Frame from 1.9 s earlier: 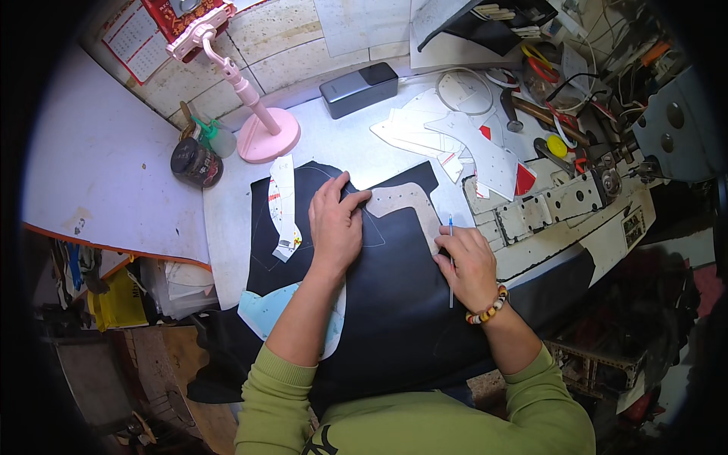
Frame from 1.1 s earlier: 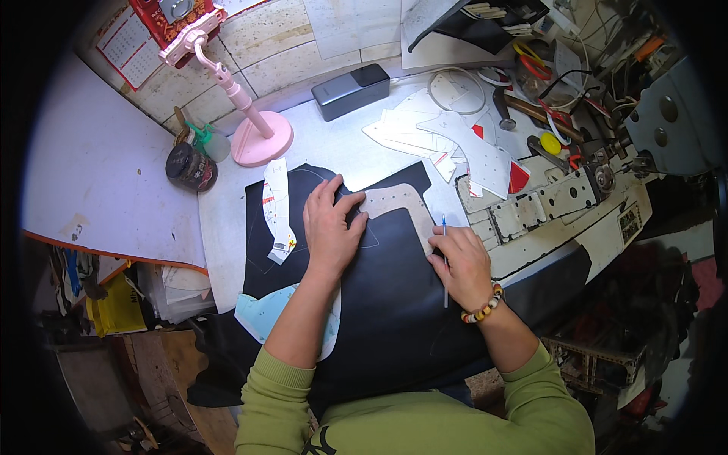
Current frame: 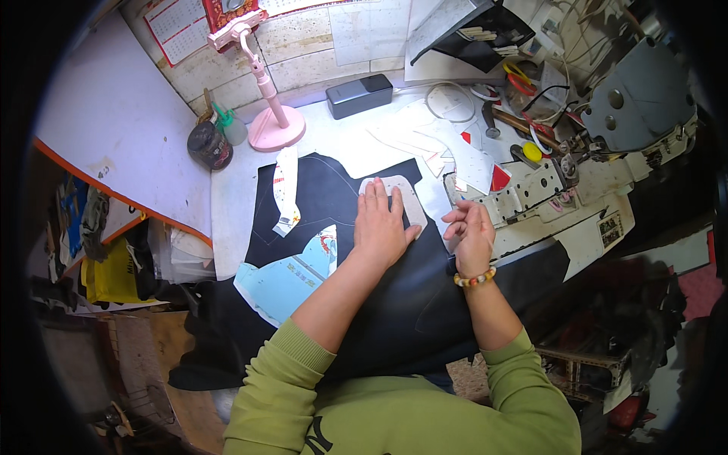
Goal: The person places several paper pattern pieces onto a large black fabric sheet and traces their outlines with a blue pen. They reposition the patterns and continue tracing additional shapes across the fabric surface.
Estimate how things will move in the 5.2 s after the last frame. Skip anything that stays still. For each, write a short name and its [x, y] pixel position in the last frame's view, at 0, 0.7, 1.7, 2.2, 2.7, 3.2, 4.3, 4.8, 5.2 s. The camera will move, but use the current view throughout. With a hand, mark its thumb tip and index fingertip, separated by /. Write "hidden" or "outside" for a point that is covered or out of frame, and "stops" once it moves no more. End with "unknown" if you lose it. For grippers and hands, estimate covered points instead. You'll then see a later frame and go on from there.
L-shaped paper pattern piece (grey on one side, printed on the other): [402, 188] [401, 186] [400, 185] [398, 183] [400, 183] [399, 186] [378, 180] [374, 184] [374, 187]
thin blue pen: [464, 231] [437, 196] [445, 188] [442, 188] [441, 190] [439, 190] [438, 200] [428, 185] [426, 183]
left hand: [416, 226]/[393, 187] [405, 222]/[392, 190] [421, 225]/[400, 190] [423, 226]/[407, 193] [421, 226]/[409, 197] [420, 228]/[404, 195] [385, 196]/[375, 178] [373, 207]/[364, 186] [381, 212]/[359, 182]
right hand: [474, 204]/[454, 206] [435, 167]/[420, 172] [434, 172]/[423, 170] [434, 174]/[422, 176] [430, 178]/[421, 177] [427, 180]/[419, 178] [419, 186]/[413, 176] [414, 183]/[416, 172] [411, 181]/[412, 170]

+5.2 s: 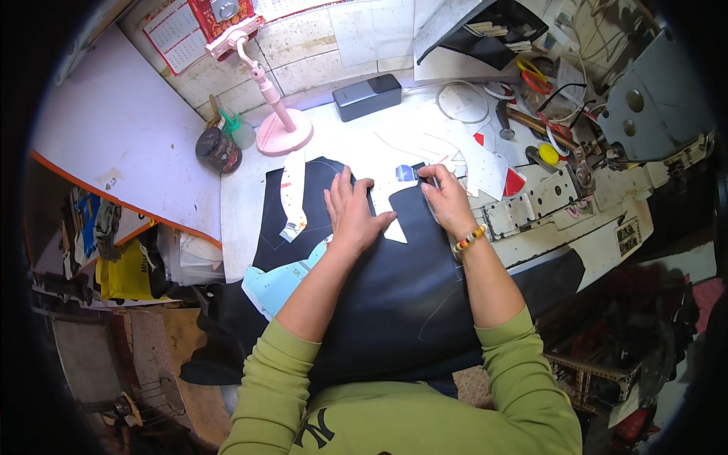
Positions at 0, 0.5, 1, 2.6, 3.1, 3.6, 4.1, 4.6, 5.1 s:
L-shaped paper pattern piece (grey on one side, printed on the other): [383, 191] [392, 192] [386, 205] [381, 194] [382, 192] [387, 188] [386, 191] [384, 195] [382, 195]
thin blue pen: [437, 187] [424, 210] [440, 190] [446, 192] [443, 192] [449, 191] [435, 207] [420, 217] [430, 210]
left hand: [390, 216]/[368, 186] [393, 194]/[377, 178] [377, 223]/[382, 218] [386, 241]/[367, 199] [386, 221]/[364, 190] [388, 201]/[370, 188] [373, 191]/[366, 187] [371, 193]/[365, 189] [396, 245]/[385, 213]
right hand: [421, 185]/[422, 173] [407, 210]/[419, 176] [423, 189]/[428, 175] [434, 187]/[435, 179] [428, 189]/[431, 177] [433, 188]/[435, 176] [420, 198]/[421, 184] [405, 221]/[414, 188] [419, 203]/[421, 183]

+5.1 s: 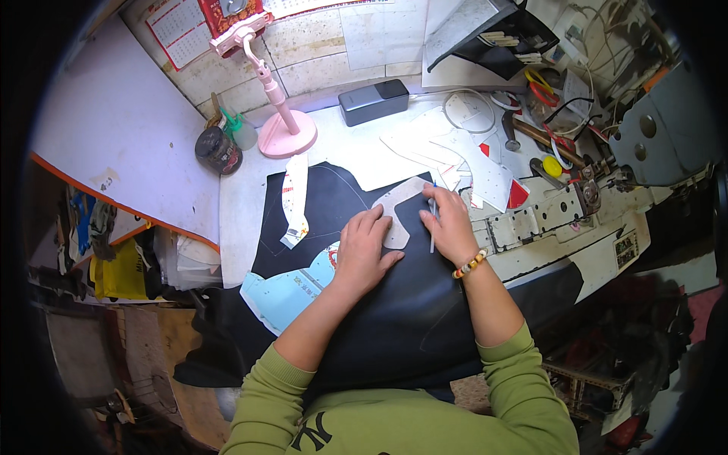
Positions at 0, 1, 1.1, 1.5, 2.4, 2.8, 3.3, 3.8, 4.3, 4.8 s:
L-shaped paper pattern piece (grey on one side, printed on the other): [386, 204] [385, 205] [385, 205] [387, 208] [392, 202] [368, 209] [388, 230] [399, 238] [394, 224] [382, 214]
thin blue pen: [433, 220] [439, 192] [439, 191] [448, 191] [432, 201] [443, 190] [439, 194] [427, 214] [423, 223] [435, 196]
left hand: [398, 254]/[389, 222] [408, 250]/[407, 235] [408, 249]/[407, 235] [408, 247]/[411, 236] [393, 219]/[375, 201] [384, 211]/[378, 203] [367, 230]/[374, 232] [380, 259]/[374, 247] [382, 249]/[374, 238] [396, 261]/[405, 250]
right hand: [423, 213]/[426, 192] [432, 187]/[434, 176] [432, 187]/[434, 176] [434, 186]/[435, 179] [421, 202]/[428, 180] [421, 187]/[427, 180] [420, 200]/[418, 189] [402, 218]/[399, 196] [403, 219]/[399, 200] [411, 196]/[416, 181]

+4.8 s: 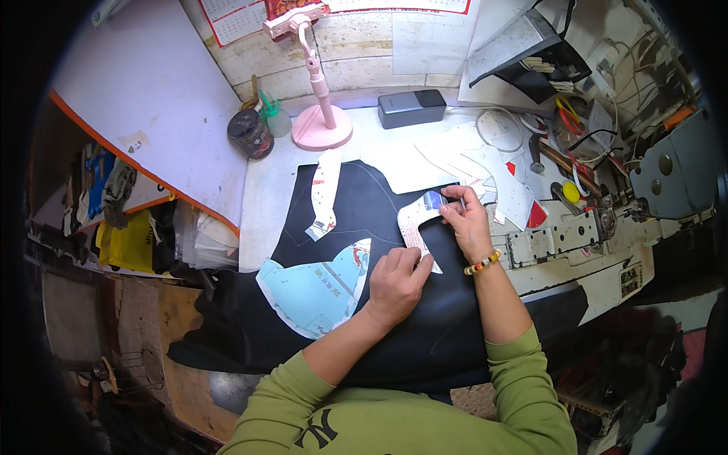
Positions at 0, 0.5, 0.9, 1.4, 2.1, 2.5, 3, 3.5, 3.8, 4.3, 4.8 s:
L-shaped paper pattern piece (grey on one side, printed on the other): [409, 217] [413, 207] stops
thin blue pen: [461, 207] [474, 208] [469, 211] [467, 212] [485, 200] [471, 208] [465, 218] [462, 215] [463, 219] [466, 206] [472, 205]
left hand: [419, 265]/[429, 255] [414, 253]/[425, 242] [416, 253]/[425, 240] [419, 260]/[428, 244] [420, 260]/[433, 245] [425, 265]/[432, 247] [430, 268]/[426, 238] [432, 263]/[421, 222] stops
right hand: [438, 204]/[443, 190] [461, 199]/[460, 189] [458, 205]/[455, 194] [454, 207]/[452, 196] [472, 196]/[468, 189] [460, 206]/[456, 195] [452, 215]/[452, 196] [450, 212]/[451, 196] [450, 211]/[451, 195] [455, 208]/[455, 195] [461, 205]/[458, 195]

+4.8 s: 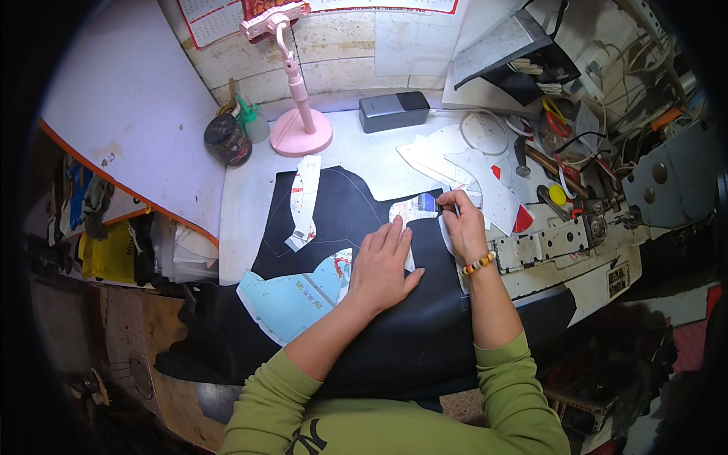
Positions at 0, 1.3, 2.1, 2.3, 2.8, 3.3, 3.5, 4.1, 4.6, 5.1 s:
thin blue pen: [456, 210] [445, 223] [454, 209] [455, 208] [455, 209] [459, 208] [458, 208] [465, 201] [479, 202] [460, 204]
left hand: [419, 269]/[407, 230] [418, 275]/[422, 262] [421, 245]/[423, 221] [420, 244]/[425, 221] [424, 246]/[428, 224] [457, 261]/[442, 221] stops
right hand: [445, 211]/[442, 200] [432, 217]/[436, 204] [445, 207]/[442, 198] [445, 206]/[442, 198] [446, 205]/[442, 199] [449, 206]/[444, 199] [449, 205]/[444, 198] [456, 192]/[449, 182] [464, 189]/[456, 184] [445, 206]/[443, 193]

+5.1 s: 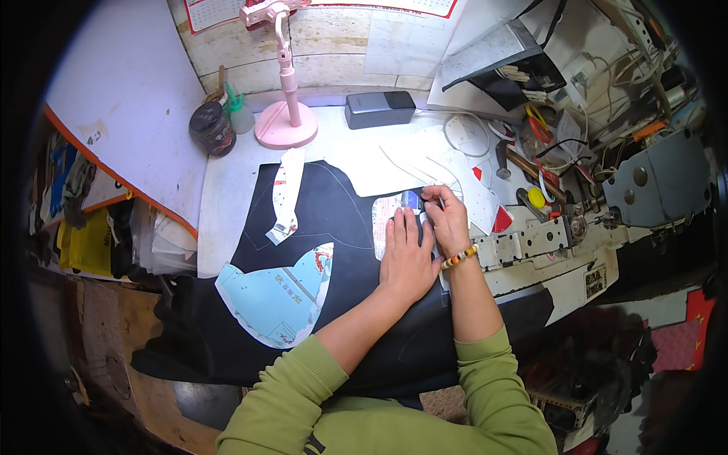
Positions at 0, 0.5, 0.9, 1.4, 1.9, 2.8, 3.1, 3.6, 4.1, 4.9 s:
thin blue pen: [440, 204] [430, 197] [431, 198] [432, 198] [431, 200] [443, 190] [401, 222] [396, 225] [392, 205] [396, 173]
right hand: [426, 205]/[424, 192] [419, 201]/[420, 193] [419, 201]/[421, 194] [422, 200]/[422, 194] [422, 202]/[417, 192] [426, 185]/[415, 183] [380, 240]/[385, 239] [377, 252]/[384, 246] [374, 236]/[380, 231] [377, 193]/[381, 191]

